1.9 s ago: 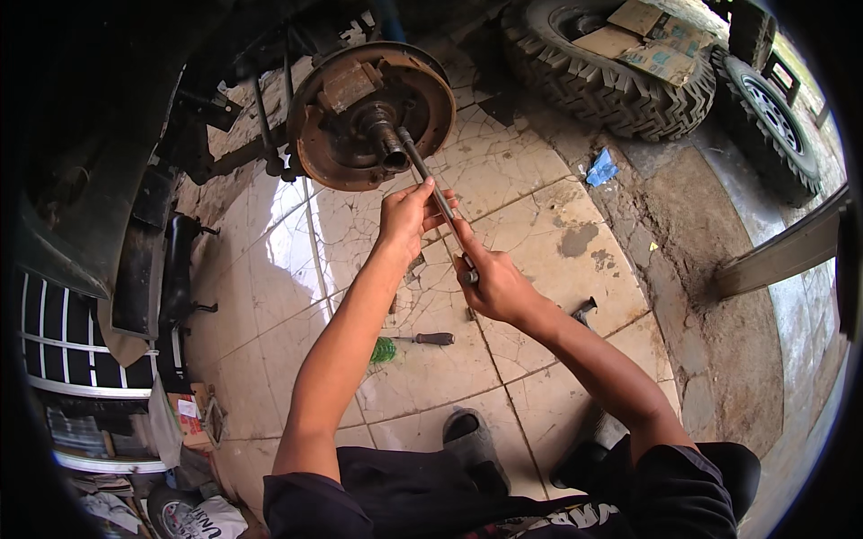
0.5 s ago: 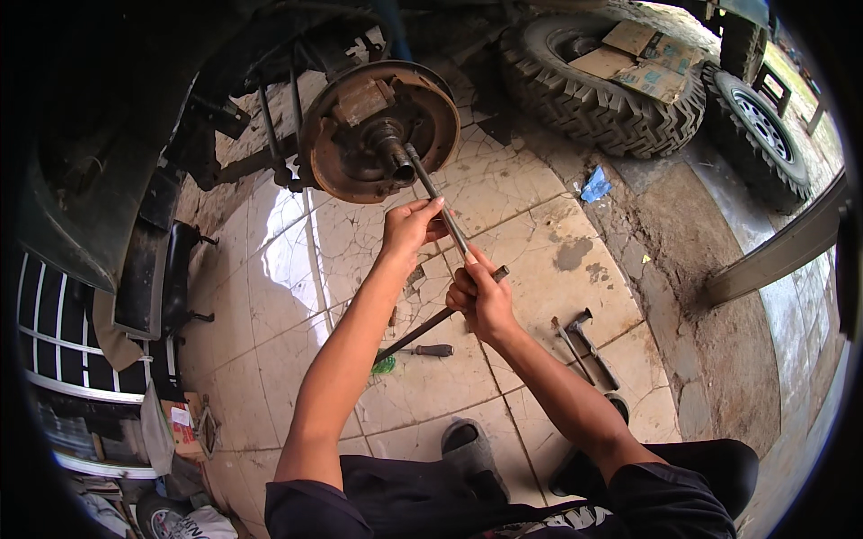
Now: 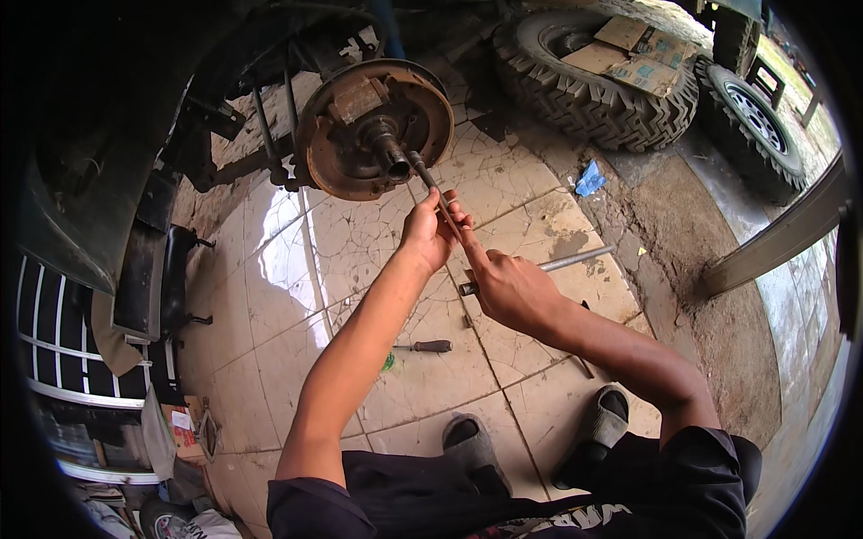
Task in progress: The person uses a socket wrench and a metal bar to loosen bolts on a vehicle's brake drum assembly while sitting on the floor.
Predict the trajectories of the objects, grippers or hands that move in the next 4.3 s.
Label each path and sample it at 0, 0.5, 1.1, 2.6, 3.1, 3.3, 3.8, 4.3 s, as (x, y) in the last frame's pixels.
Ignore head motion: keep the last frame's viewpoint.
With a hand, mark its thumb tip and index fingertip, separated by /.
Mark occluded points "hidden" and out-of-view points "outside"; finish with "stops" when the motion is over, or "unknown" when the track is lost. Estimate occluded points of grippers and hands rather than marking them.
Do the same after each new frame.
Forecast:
metal socket wrench with sliding T-handle bar: (450, 222) (481, 244) (484, 274) (452, 226) (454, 231) (459, 232) (439, 216) (447, 240)
left hand: (434, 188)/(453, 194) (452, 208)/(467, 217) (463, 226)/(481, 238) (462, 201)/(465, 225) (483, 255)/(463, 270) (486, 253)/(466, 271) (452, 279)/(450, 245) (439, 272)/(469, 256)
right hand: (486, 278)/(475, 223) (490, 293)/(503, 246) (507, 316)/(515, 324) (522, 253)/(534, 239) (548, 294)/(561, 292) (580, 207)/(575, 208) (384, 260)/(361, 209) (468, 212)/(484, 224)

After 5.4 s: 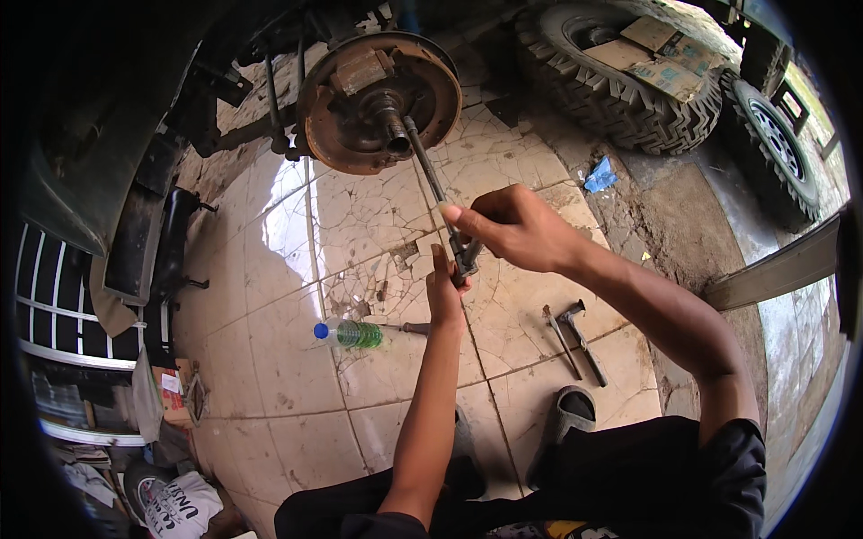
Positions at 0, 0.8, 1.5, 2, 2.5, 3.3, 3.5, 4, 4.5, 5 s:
metal socket wrench with sliding T-handle bar: (444, 209) (450, 200) (450, 202) (447, 214) (453, 214) (462, 218) (456, 219) (472, 217) (481, 219) (466, 208)
left hand: (429, 247)/(465, 269) (374, 196)/(405, 197) (437, 163)/(449, 178) (431, 158)/(444, 174) (431, 155)/(444, 173) (442, 174)/(472, 184) (401, 178)/(437, 193) (461, 191)/(469, 199) (469, 185)/(465, 201) (466, 181)/(459, 195)
right hand: (452, 213)/(480, 244) (461, 257)/(448, 225) (471, 268)/(456, 215) (477, 274)/(455, 220) (526, 264)/(548, 263) (491, 272)/(500, 265) (479, 268)/(485, 245) (491, 283)/(490, 220) (490, 231)/(476, 218) (480, 221)/(461, 229)

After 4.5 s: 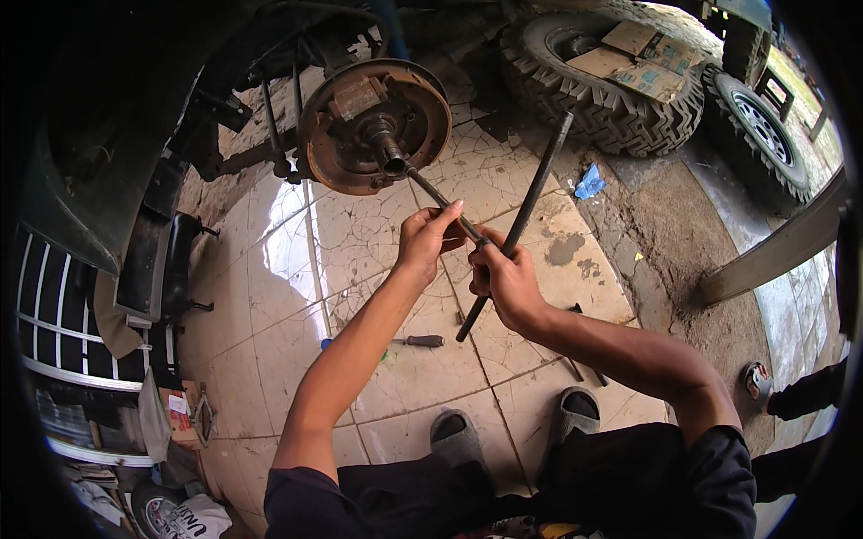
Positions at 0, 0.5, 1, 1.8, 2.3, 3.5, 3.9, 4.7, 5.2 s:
metal socket wrench with sliding T-handle bar: (471, 233) (456, 224) (448, 221) (452, 241) (445, 230) (457, 226) (444, 226) stops
left hand: (457, 202)/(455, 217) (454, 199)/(450, 212) (445, 197)/(441, 209) (427, 202)/(442, 207) (424, 187)/(434, 193) (416, 199)/(436, 200) (419, 191)/(429, 190) (421, 193)/(431, 194) (337, 166)/(396, 168)
right hand: (480, 244)/(466, 233) (470, 235)/(452, 244) (463, 231)/(450, 246) (460, 252)/(454, 270) (459, 236)/(447, 250) (464, 255)/(482, 255) (454, 236)/(448, 253) (459, 229)/(450, 241) (458, 253)/(467, 252)

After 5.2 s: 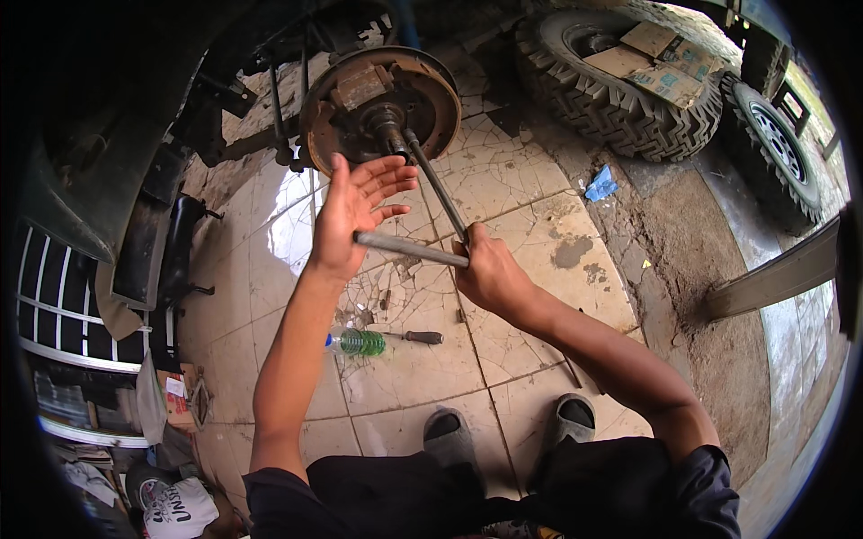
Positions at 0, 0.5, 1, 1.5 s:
metal socket wrench with sliding T-handle bar: (454, 221) (452, 221) (458, 247) (455, 222)
left hand: (336, 155)/(400, 160) (443, 311)/(430, 287) (417, 210)/(444, 213) (430, 179)/(445, 179)
right hand: (462, 250)/(471, 251) (467, 262)/(475, 242) (463, 276)/(474, 286) (469, 234)/(460, 251)

